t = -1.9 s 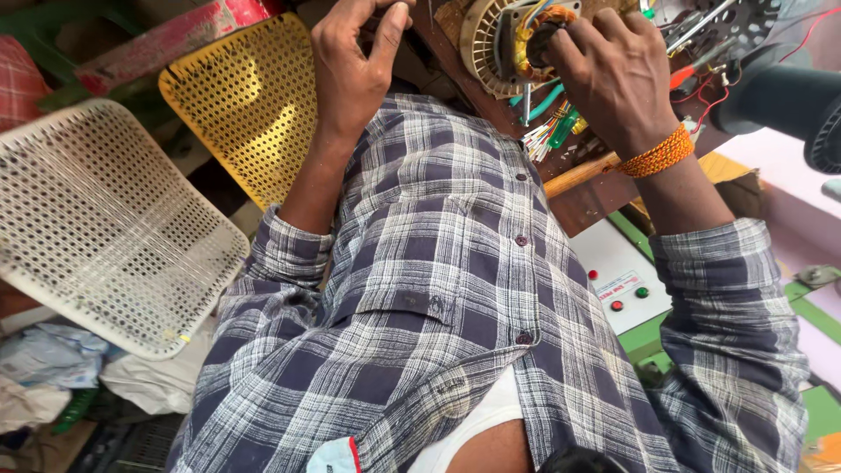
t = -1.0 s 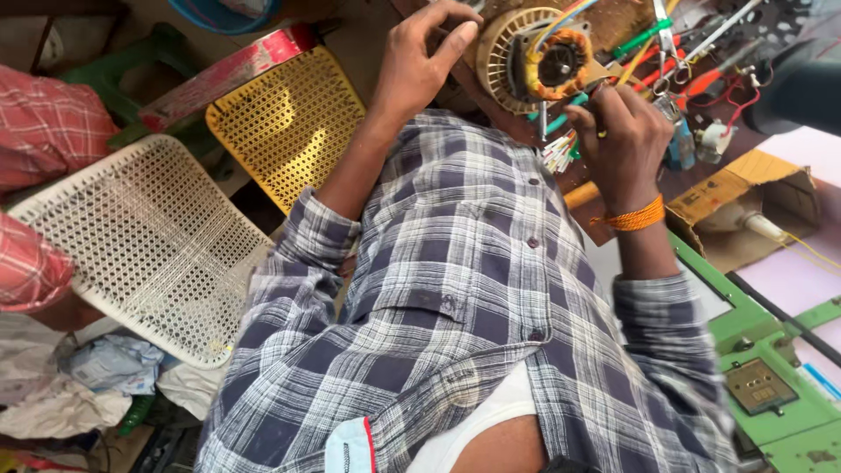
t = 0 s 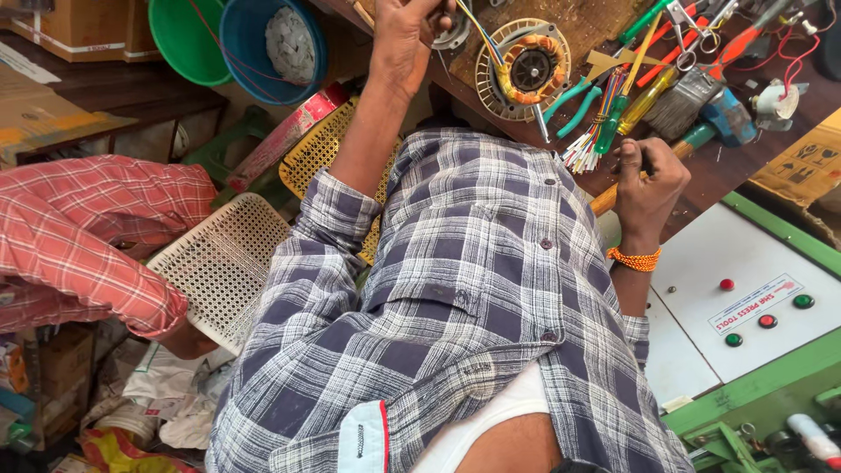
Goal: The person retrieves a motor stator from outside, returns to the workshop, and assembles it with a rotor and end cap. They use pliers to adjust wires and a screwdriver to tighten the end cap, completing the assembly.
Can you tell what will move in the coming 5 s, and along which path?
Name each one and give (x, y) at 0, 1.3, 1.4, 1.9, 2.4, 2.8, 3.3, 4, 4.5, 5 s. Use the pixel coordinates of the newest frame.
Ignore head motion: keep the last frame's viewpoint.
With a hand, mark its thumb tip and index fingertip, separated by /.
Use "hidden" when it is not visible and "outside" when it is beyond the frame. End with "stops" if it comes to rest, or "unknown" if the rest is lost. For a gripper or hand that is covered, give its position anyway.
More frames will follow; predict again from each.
motor stator with copper windings and lead wires: (531, 68) (531, 68) (531, 68) (537, 61) (533, 76) (526, 79) (544, 70) (566, 71) (553, 77) (549, 74)
left hand: outside (503, 111)/(509, 22) (506, 114)/(524, 13) (516, 108)/outside (512, 121)/(600, 14) (514, 121)/(584, 2) (541, 117)/outside (545, 126)/(597, 4) (531, 126)/(584, 12) (529, 118)/(581, 2)
right hand: (625, 137)/(623, 153) (569, 122)/(596, 77) (561, 122)/(594, 43) (554, 94)/outside (545, 99)/(541, 33) (522, 106)/(562, 31) (531, 92)/(600, 24) (593, 98)/(647, 46) (519, 130)/(614, 41) (554, 114)/(576, 32)

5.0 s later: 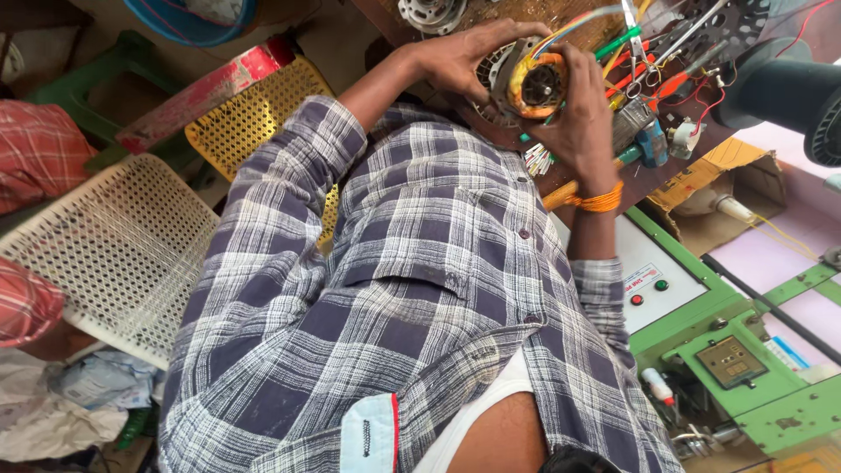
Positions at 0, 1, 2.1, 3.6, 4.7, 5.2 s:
motor stator with copper windings and lead wires: (536, 83) (536, 87) (549, 79) (502, 93) stops
left hand: (501, 116)/(569, 22) (508, 122)/(559, 37) (516, 100)/(563, 32) (468, 17)/(473, 12) (442, 12)/(451, 13) unknown
right hand: (521, 115)/(557, 47) (512, 117)/(564, 37) (519, 112)/(579, 26) (476, 36)/(479, 19) (479, 37)/(482, 31) (546, 40)/(541, 37)

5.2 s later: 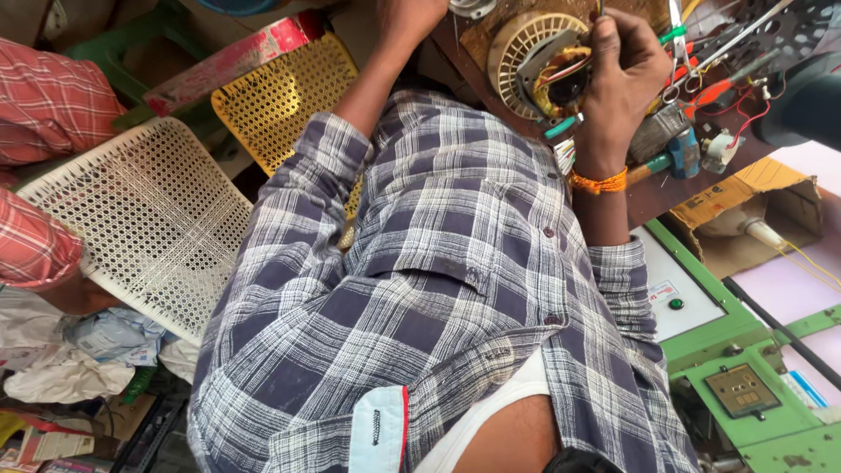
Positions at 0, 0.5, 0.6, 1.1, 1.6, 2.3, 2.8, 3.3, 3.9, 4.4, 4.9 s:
silver motor end cap: outside outside outside outside (494, 20) (503, 28) (512, 36) (543, 42) (520, 65) (579, 58) (591, 65)
right hand: (601, 20)/(595, 18) (571, 24)/(573, 8) (547, 23)/(547, 5) (546, 21)/(550, 11) (538, 11)/outside (502, 14)/outside (502, 15)/(510, 3) (529, 29)/outside (516, 122)/(539, 80) (551, 83)/(628, 5) (536, 105)/(635, 23)

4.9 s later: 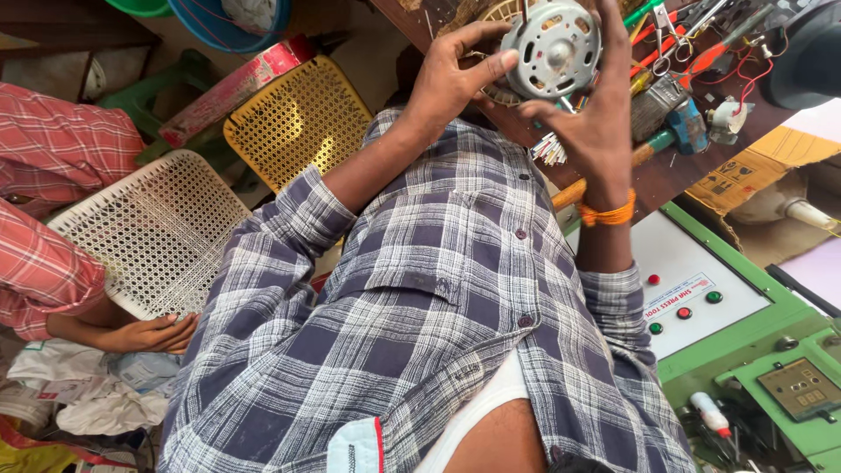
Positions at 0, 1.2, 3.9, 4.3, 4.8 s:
motor stator with copper windings and lead wires: hidden (541, 80) (564, 100) (548, 98) (540, 85)
silver motor end cap: (553, 50) (573, 79) (598, 122) (575, 119) (569, 107)
left hand: (509, 60)/(511, 28) (568, 52)/(566, 35) unknown
right hand: (515, 104)/(609, 6) (548, 118)/(623, 36) (546, 150)/(655, 98) (540, 152)/(634, 81) (545, 140)/(624, 63)

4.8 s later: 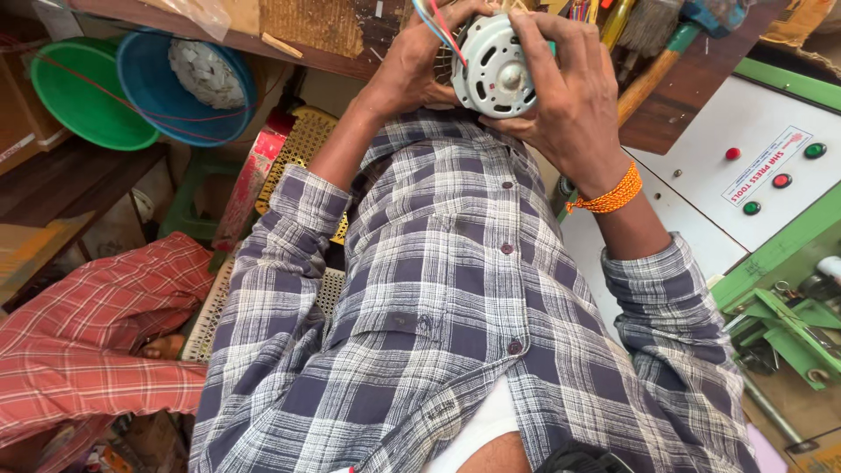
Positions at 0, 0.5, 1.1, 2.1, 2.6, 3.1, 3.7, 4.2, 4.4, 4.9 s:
motor stator with copper windings and lead wires: (460, 63) (463, 60) (457, 61) (448, 49) (452, 65) (450, 73) (454, 73) (433, 54) hidden hidden
silver motor end cap: (501, 67) (502, 63) (491, 65) (485, 46) (488, 58) (486, 66) (494, 68) (477, 52) (464, 48) (450, 40)
left hand: (479, 96)/(484, 8) (475, 93)/(484, 5) (469, 92)/(478, 0) (476, 87)/outside (486, 86)/outside (486, 99)/(480, 4) (495, 90)/outside (459, 78)/(443, 4) (433, 90)/(421, 5) (421, 64)/(395, 21)
right hand: (490, 112)/(522, 17) (490, 106)/(526, 16) (491, 100)/(505, 22) (472, 92)/outside (480, 102)/(500, 11) (469, 107)/(503, 16) (477, 98)/(521, 9) (535, 106)/(552, 68) (556, 67)/(563, 45) (548, 11)/outside

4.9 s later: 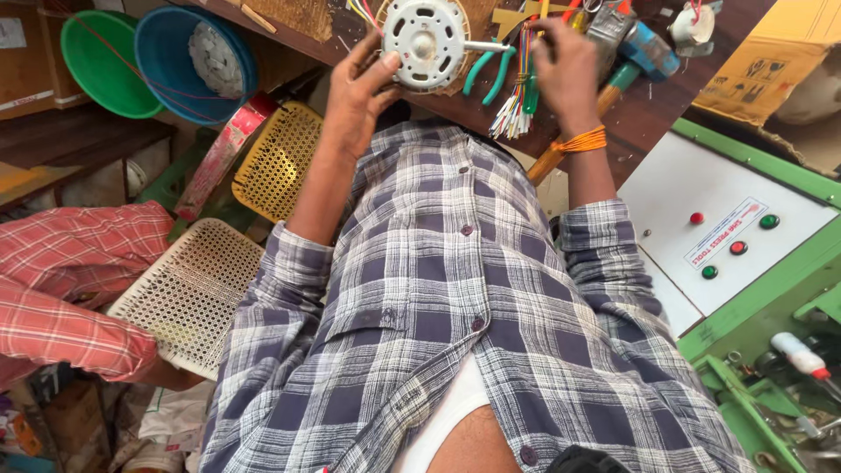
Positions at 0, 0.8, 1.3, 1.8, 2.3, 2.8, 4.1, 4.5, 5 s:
silver motor end cap: (424, 42) (416, 43) (420, 34) (439, 38) (405, 37) (405, 37) (441, 55) (442, 52) (456, 52)
teal-handled pliers: (493, 68) (493, 68) (487, 49) (521, 104) (487, 144) (401, 122) (426, 102) (424, 81) (395, 59)
left hand: (395, 59)/(385, 26) (378, 62)/(363, 25) (395, 50)/(391, 18) (419, 53)/(406, 15) (419, 95)/(396, 27) (452, 167)/(462, 150) (424, 68)/(375, 11) (429, 65)/(382, 6) (437, 58)/(408, 26)
right hand: (527, 43)/(530, 27) (506, 50)/(515, 35) (481, 85)/(518, 11) (523, 150)/(572, 85) (545, 214)/(571, 222) (478, 150)/(487, 98) (475, 125)/(482, 85) (494, 125)/(484, 58) (507, 71)/(466, 18)

